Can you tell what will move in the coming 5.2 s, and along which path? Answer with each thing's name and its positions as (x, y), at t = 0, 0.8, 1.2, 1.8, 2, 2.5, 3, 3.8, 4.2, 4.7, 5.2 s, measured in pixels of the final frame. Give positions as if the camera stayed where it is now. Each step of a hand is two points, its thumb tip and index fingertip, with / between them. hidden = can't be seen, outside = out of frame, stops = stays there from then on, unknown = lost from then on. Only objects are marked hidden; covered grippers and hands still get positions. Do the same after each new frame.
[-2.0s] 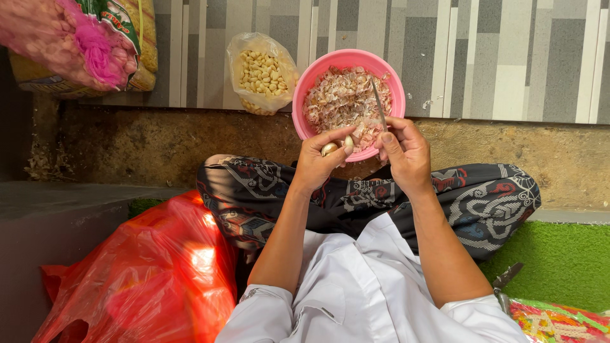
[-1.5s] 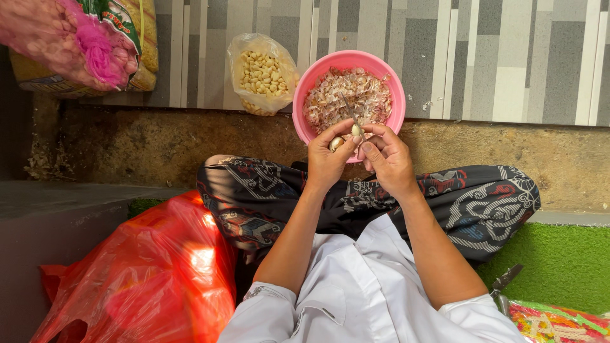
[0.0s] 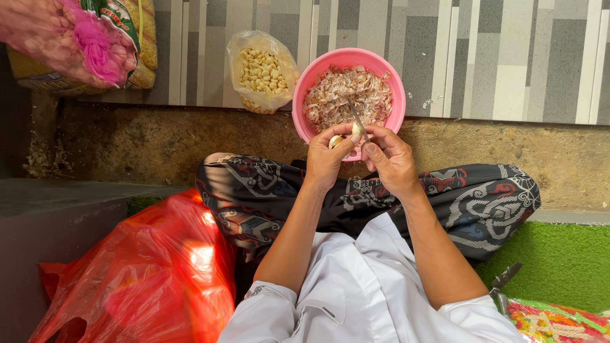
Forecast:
small paring knife: (358, 121) (369, 114) (360, 122) (360, 122) (364, 117) (377, 105) (361, 128) (361, 129) (366, 112) (375, 102) (364, 135)
handful of garlic cloves: (337, 141) (337, 143) (338, 143) (339, 143) (336, 143) (333, 142) (335, 140) (334, 139) (323, 137) (301, 106) (348, 133)
left hand: (355, 137)/(356, 127) (355, 137)/(359, 125) (357, 138)/(359, 129) (362, 140)/(356, 133) (360, 142)/(359, 131) (353, 138)/(353, 131) (352, 132)/(353, 124) (351, 132)/(351, 124) (329, 119)/(330, 115) (299, 103)/(303, 89) (352, 140)/(355, 114)
right hand: (368, 146)/(362, 130) (376, 140)/(371, 123) (371, 145)/(365, 129) (373, 145)/(364, 131) (375, 142)/(367, 128) (383, 134)/(379, 117) (363, 146)/(360, 125) (365, 145)/(362, 128) (376, 138)/(374, 121) (382, 128)/(378, 123) (366, 148)/(361, 126)

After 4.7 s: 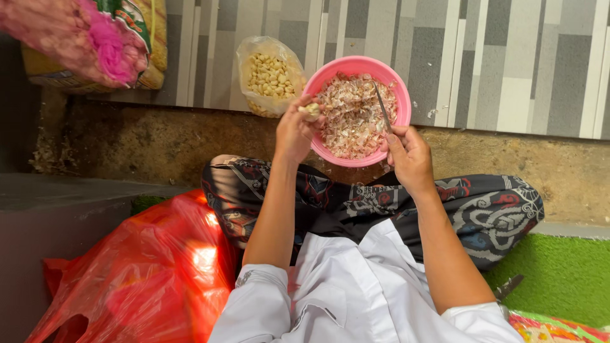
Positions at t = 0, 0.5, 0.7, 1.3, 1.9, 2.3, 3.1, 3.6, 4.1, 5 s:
small paring knife: (383, 110) (371, 141) (372, 142) (379, 127) (372, 129) (369, 138) (363, 138) (364, 138) (366, 139) (369, 137)
handful of garlic cloves: (310, 111) (355, 139) (356, 139) (349, 141) (349, 144) (345, 144) (346, 148) stops
left hand: (307, 108)/(311, 95) (360, 146)/(364, 121) (364, 145)/(368, 127) (363, 136)/(366, 126) (366, 141)/(366, 126) (361, 138)/(365, 127) (363, 142)/(369, 136) (364, 142)/(371, 134) (369, 143)/(375, 145) (360, 144)/(368, 140)
right hand: (389, 136)/(385, 130) (373, 155)/(369, 133) (374, 154)/(369, 135) (390, 145)/(373, 137) (380, 151)/(370, 135) (374, 157)/(373, 133) (372, 160)/(373, 139) (372, 159)/(374, 137) (374, 160)/(376, 140) (384, 160)/(374, 149)

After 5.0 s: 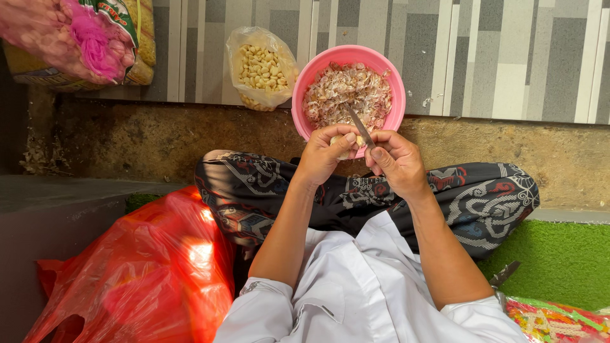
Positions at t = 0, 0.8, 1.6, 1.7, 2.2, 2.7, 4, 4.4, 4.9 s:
small paring knife: (360, 128) (381, 101) (360, 118) (360, 117) (363, 116) (366, 117) (367, 111) (359, 119) (366, 109)
left hand: (352, 136)/(360, 131) (356, 141)/(357, 123) (361, 136)/(359, 123) (362, 139)/(360, 125) (361, 138)/(360, 125) (360, 138)/(360, 122) (358, 134)/(358, 120) (354, 131)/(354, 118) (350, 129)/(353, 117)
right hand: (376, 150)/(366, 140) (388, 129)/(382, 120) (371, 142)/(364, 125) (374, 141)/(365, 127) (378, 141)/(366, 129) (379, 141)/(368, 128) (379, 138)/(371, 124) (373, 143)/(365, 123) (376, 136)/(370, 121)

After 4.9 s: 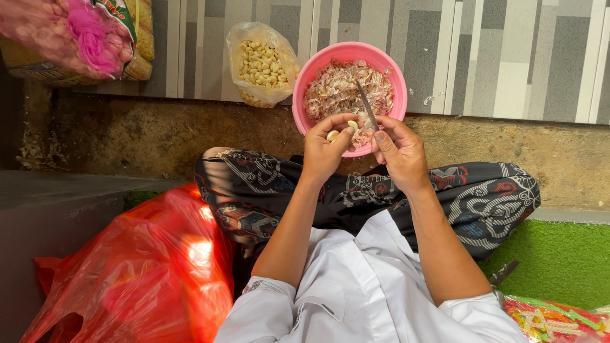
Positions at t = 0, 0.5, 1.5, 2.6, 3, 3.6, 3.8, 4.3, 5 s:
small paring knife: (368, 108) (377, 110) (358, 124) (356, 118) (359, 121) (353, 122) (355, 122) (359, 123) (370, 130)
handful of garlic cloves: (334, 135) (274, 94) (353, 127) (340, 140) (338, 140) (338, 139) (337, 139) (341, 141) (345, 144)
left hand: (352, 128)/(355, 116) (267, 76)/(269, 78) (359, 138)/(358, 114) (358, 131)/(360, 120) (357, 131)/(358, 117) (354, 127)/(353, 118) (355, 126)/(354, 120) (361, 132)/(359, 128) (364, 137)/(364, 129)
right hand: (378, 136)/(372, 120) (384, 137)/(379, 123) (371, 140)/(364, 120) (373, 141)/(362, 122) (374, 144)/(361, 124) (360, 146)/(365, 120) (362, 146)/(366, 120) (369, 146)/(367, 128) (375, 143)/(371, 132)

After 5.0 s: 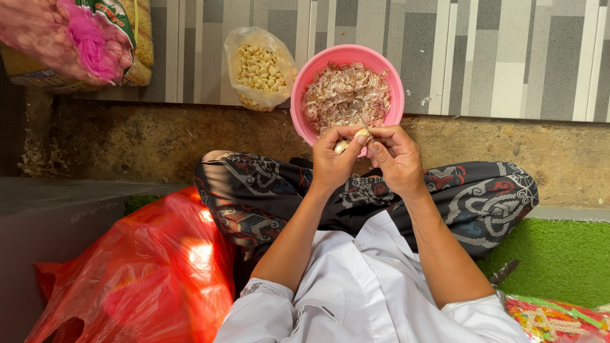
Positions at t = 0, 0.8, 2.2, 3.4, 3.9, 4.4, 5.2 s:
small paring knife: (367, 131) (363, 141) (359, 126) (358, 120) (359, 125) (359, 127) (357, 121)
left hand: (362, 138)/(361, 131) (359, 141)/(361, 130) (357, 134)/(352, 115) (357, 138)/(354, 120) (356, 136)/(352, 117) (355, 133)/(357, 117) (357, 138)/(355, 126)
right hand: (373, 145)/(368, 134) (371, 153)/(365, 140) (367, 145)/(362, 126) (370, 144)/(362, 126) (366, 144)/(362, 123) (365, 143)/(361, 125) (370, 143)/(360, 128)

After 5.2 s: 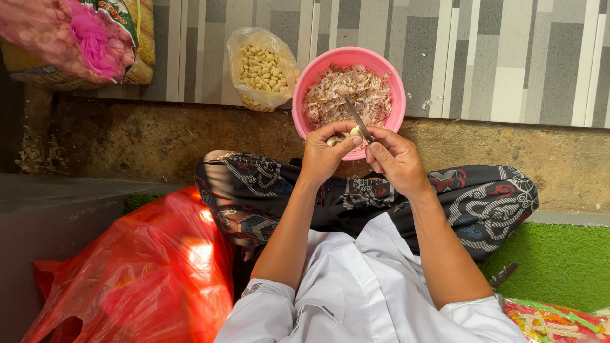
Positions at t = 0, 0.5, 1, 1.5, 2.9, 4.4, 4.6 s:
small paring knife: (359, 122) (361, 129) (372, 109) (378, 107) (353, 136) (370, 116) (365, 119)
handful of garlic cloves: (335, 140) (334, 140) (328, 138) (279, 96) (351, 140) (345, 139) (345, 140)
left hand: (359, 139)/(358, 127) (355, 134)/(355, 120) (346, 130)/(347, 119) (271, 84)/(277, 77) (360, 146)/(366, 124) (360, 130)/(364, 119) (362, 134)/(361, 120)
right hand: (372, 145)/(362, 130) (367, 144)/(363, 127) (378, 137)/(375, 118) (384, 135)/(380, 119) (370, 155)/(364, 137) (378, 144)/(370, 128) (373, 145)/(367, 127)

